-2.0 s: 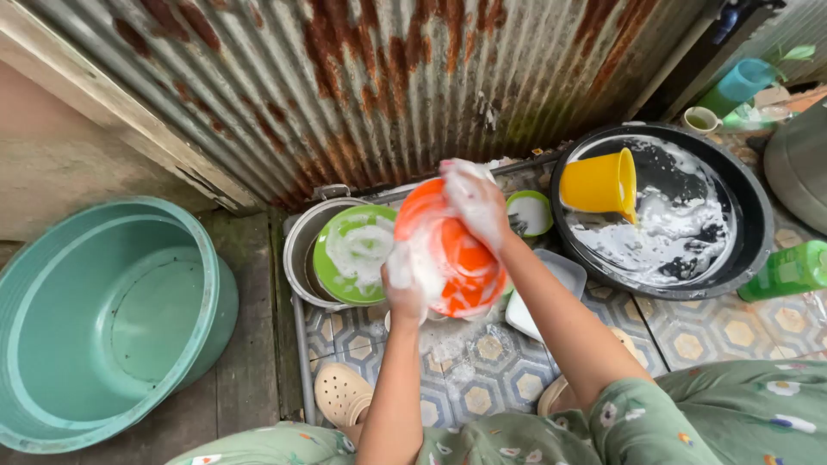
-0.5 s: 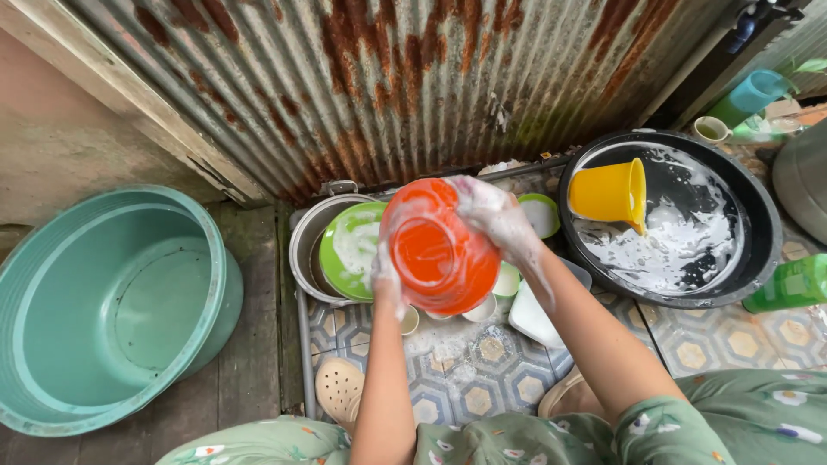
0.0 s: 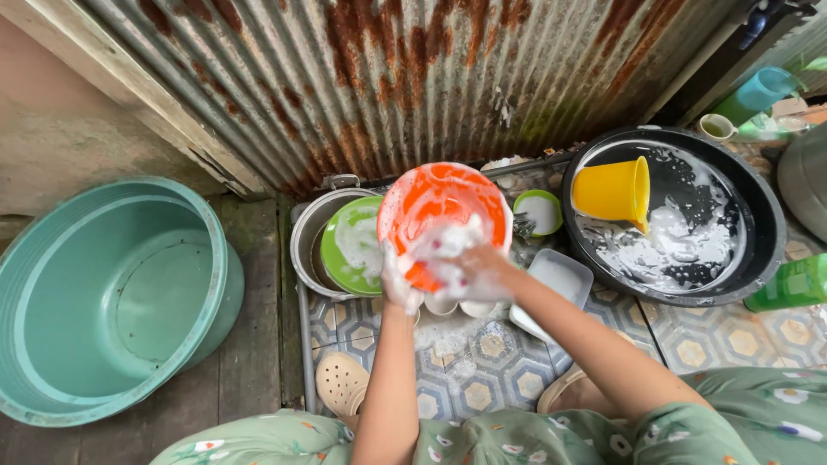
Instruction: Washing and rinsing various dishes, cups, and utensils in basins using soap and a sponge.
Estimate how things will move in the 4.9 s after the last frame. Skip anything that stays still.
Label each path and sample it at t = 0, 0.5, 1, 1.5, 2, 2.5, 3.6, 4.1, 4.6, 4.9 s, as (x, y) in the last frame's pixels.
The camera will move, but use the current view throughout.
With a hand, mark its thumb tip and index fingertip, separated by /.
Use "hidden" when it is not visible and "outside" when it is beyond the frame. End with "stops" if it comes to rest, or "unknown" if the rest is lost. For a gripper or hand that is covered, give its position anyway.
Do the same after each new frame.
orange plastic bowl: (445, 225) (440, 227) (455, 234) (467, 243) (362, 248) (371, 245) (455, 236) (461, 225) stops
green plastic plate: (359, 245) (359, 245) (359, 245) (359, 245) (359, 245) (385, 294) hidden hidden hidden hidden
pink soapy sponge: (446, 243) (469, 214) (481, 196) (468, 186) (425, 254) (430, 223) (547, 287) (539, 284) (562, 292) (559, 289)
large teal basin: (114, 300) (114, 300) (114, 300) (114, 300) (114, 300) (114, 300) (114, 300) (114, 300) (114, 300) (113, 317)
left hand: (382, 241)/(410, 221) (386, 241)/(402, 222) (401, 242)/(416, 225) (401, 243)/(418, 228) (324, 257)/(317, 251) (348, 271)/(317, 271) (438, 259)/(417, 252) (427, 211)/(420, 202) (241, 239)/(218, 239) (267, 263)/(265, 261)
right hand: (432, 292)/(419, 253) (462, 256)/(444, 224) (451, 240)/(444, 196) (442, 221)/(434, 184) (427, 267)/(406, 262) (415, 232)/(411, 222) (549, 286)/(538, 293) (553, 311)/(562, 301) (555, 301)/(570, 273) (565, 311)/(566, 292)

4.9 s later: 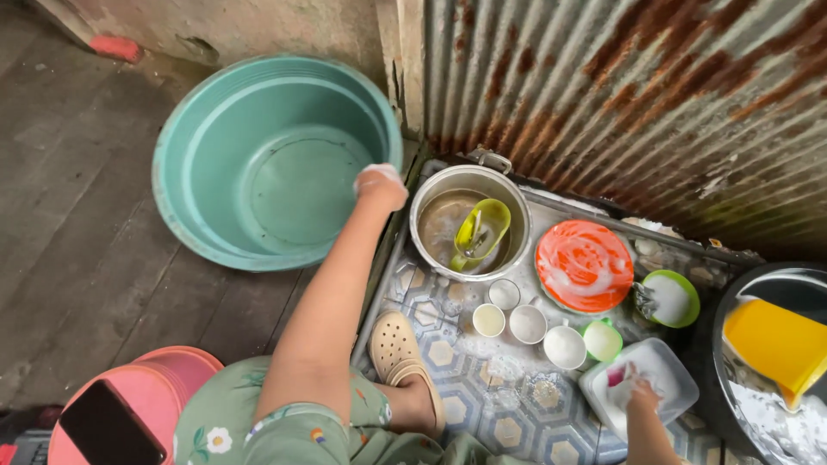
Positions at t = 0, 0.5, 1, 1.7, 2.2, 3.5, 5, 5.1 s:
pink soapy sponge: (622, 378) (675, 366) (359, 183) (371, 167) (340, 159) (410, 210) (706, 436) (706, 436)
large teal basin: (278, 163) (323, 203) (337, 211) (362, 197) (357, 190) (353, 192) (424, 212) (424, 212)
clear rectangular soap container: (638, 387) (638, 387) (638, 387) (638, 387) (638, 387) (638, 387) (625, 411) (625, 417)
left hand: (394, 192)/(391, 189) (339, 188)/(328, 186) (349, 194)/(346, 194) (319, 191)/(308, 196) (311, 199)/(294, 199) (317, 219)/(310, 184) (565, 418)/(552, 428) (559, 417)/(552, 435)
right hand: (617, 402)/(626, 386) (674, 363)/(683, 377) (398, 164)/(394, 173) (379, 198)/(378, 184) (367, 192)/(368, 187) (424, 234)/(420, 221) (623, 390)/(626, 386) (624, 387)/(624, 383)

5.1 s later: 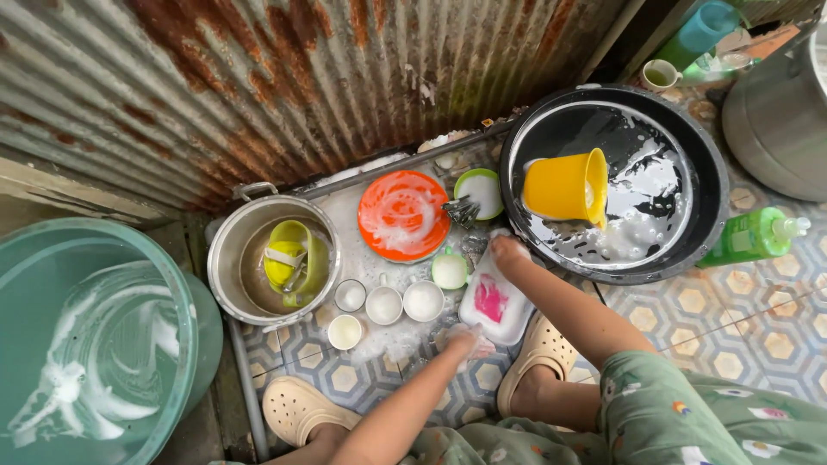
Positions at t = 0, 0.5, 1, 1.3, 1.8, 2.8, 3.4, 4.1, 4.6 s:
clear rectangular soap container: (499, 294) (485, 314) (716, 293) (784, 369) (702, 308) stops
yellow water dipper: (566, 187) (566, 187) (566, 187) (566, 187) (566, 187) (566, 187) (566, 187) (616, 193) (450, 146)
left hand: (483, 322)/(488, 338) (434, 332)/(436, 339) (467, 259)/(472, 264) (453, 267)/(458, 271) (460, 262)/(465, 266) (424, 254)/(428, 257) (414, 249)/(418, 249) (416, 236)/(421, 237) (280, 248)/(281, 250)
right hand: (500, 263)/(500, 258) (500, 261)/(489, 251) (735, 270)/(720, 274) (811, 398)/(792, 386) (677, 358)/(673, 354) outside (595, 196)/(605, 200) (608, 211)/(617, 218) (484, 165)/(486, 175)

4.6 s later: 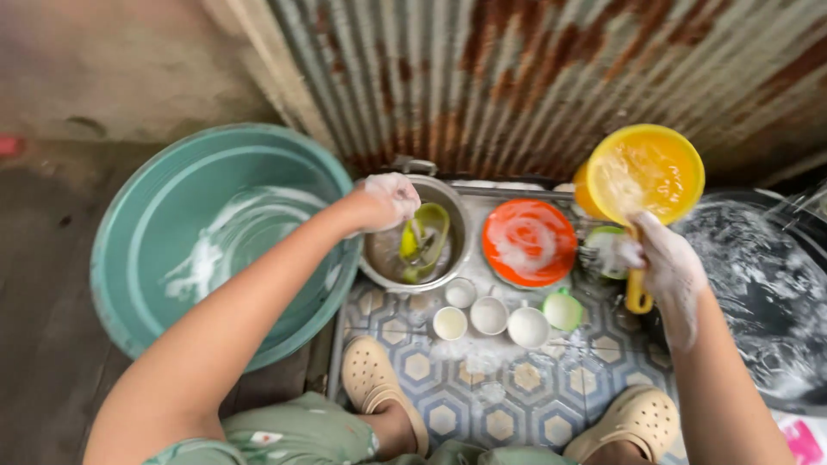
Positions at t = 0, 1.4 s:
yellow water dipper: (641, 177) (266, 120)
left hand: (416, 205)/(415, 206) (211, 140)/(195, 112)
right hand: (632, 215)/(629, 224) (286, 169)/(281, 183)

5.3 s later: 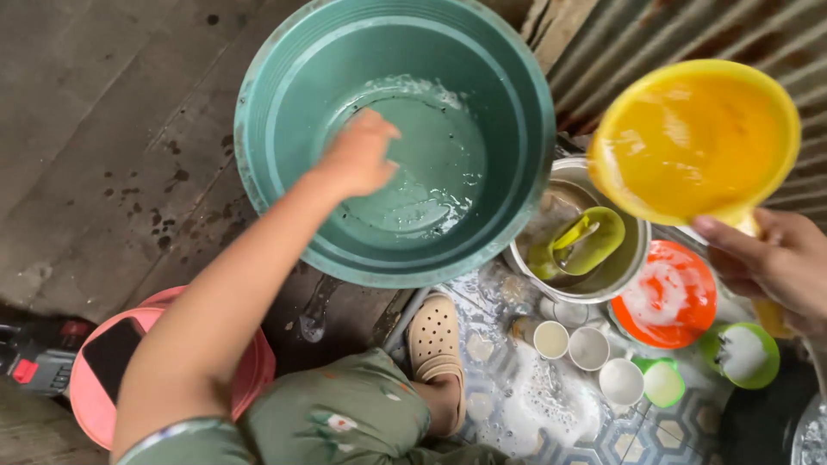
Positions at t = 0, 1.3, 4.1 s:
yellow water dipper: hidden (445, 90) (781, 241)
left hand: (387, 169)/(390, 136) (419, 195)/(421, 192) (514, 161)/(496, 131)

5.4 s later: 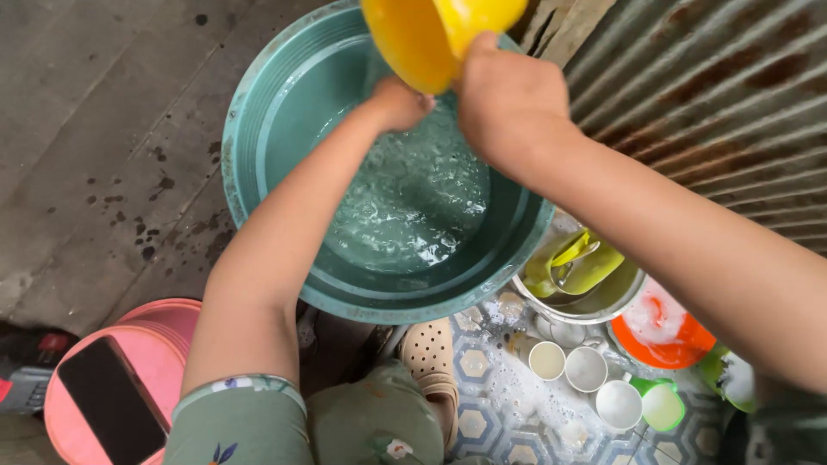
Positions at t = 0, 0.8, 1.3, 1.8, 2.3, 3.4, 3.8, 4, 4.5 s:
large teal basin: (390, 161) (404, 148) (351, 99) (408, 85) (448, 84) (364, 99) (378, 110) stops
yellow water dipper: (437, 32) (541, 94) (792, 250) (789, 287) (740, 288) (782, 310) outside outside (773, 433)
left hand: (430, 106)/(431, 100) (294, 135)/(260, 93) (237, 48)/(214, 21) (349, 37)/(347, 5) (413, 70)/(421, 29) (249, 131)/(240, 119) unknown
right hand: (471, 89)/(490, 69) (556, 209)/(581, 196) (744, 325)/(788, 330) (746, 344)/(775, 353) (711, 337)/(738, 338) (770, 349)/(787, 364) outside outside outside

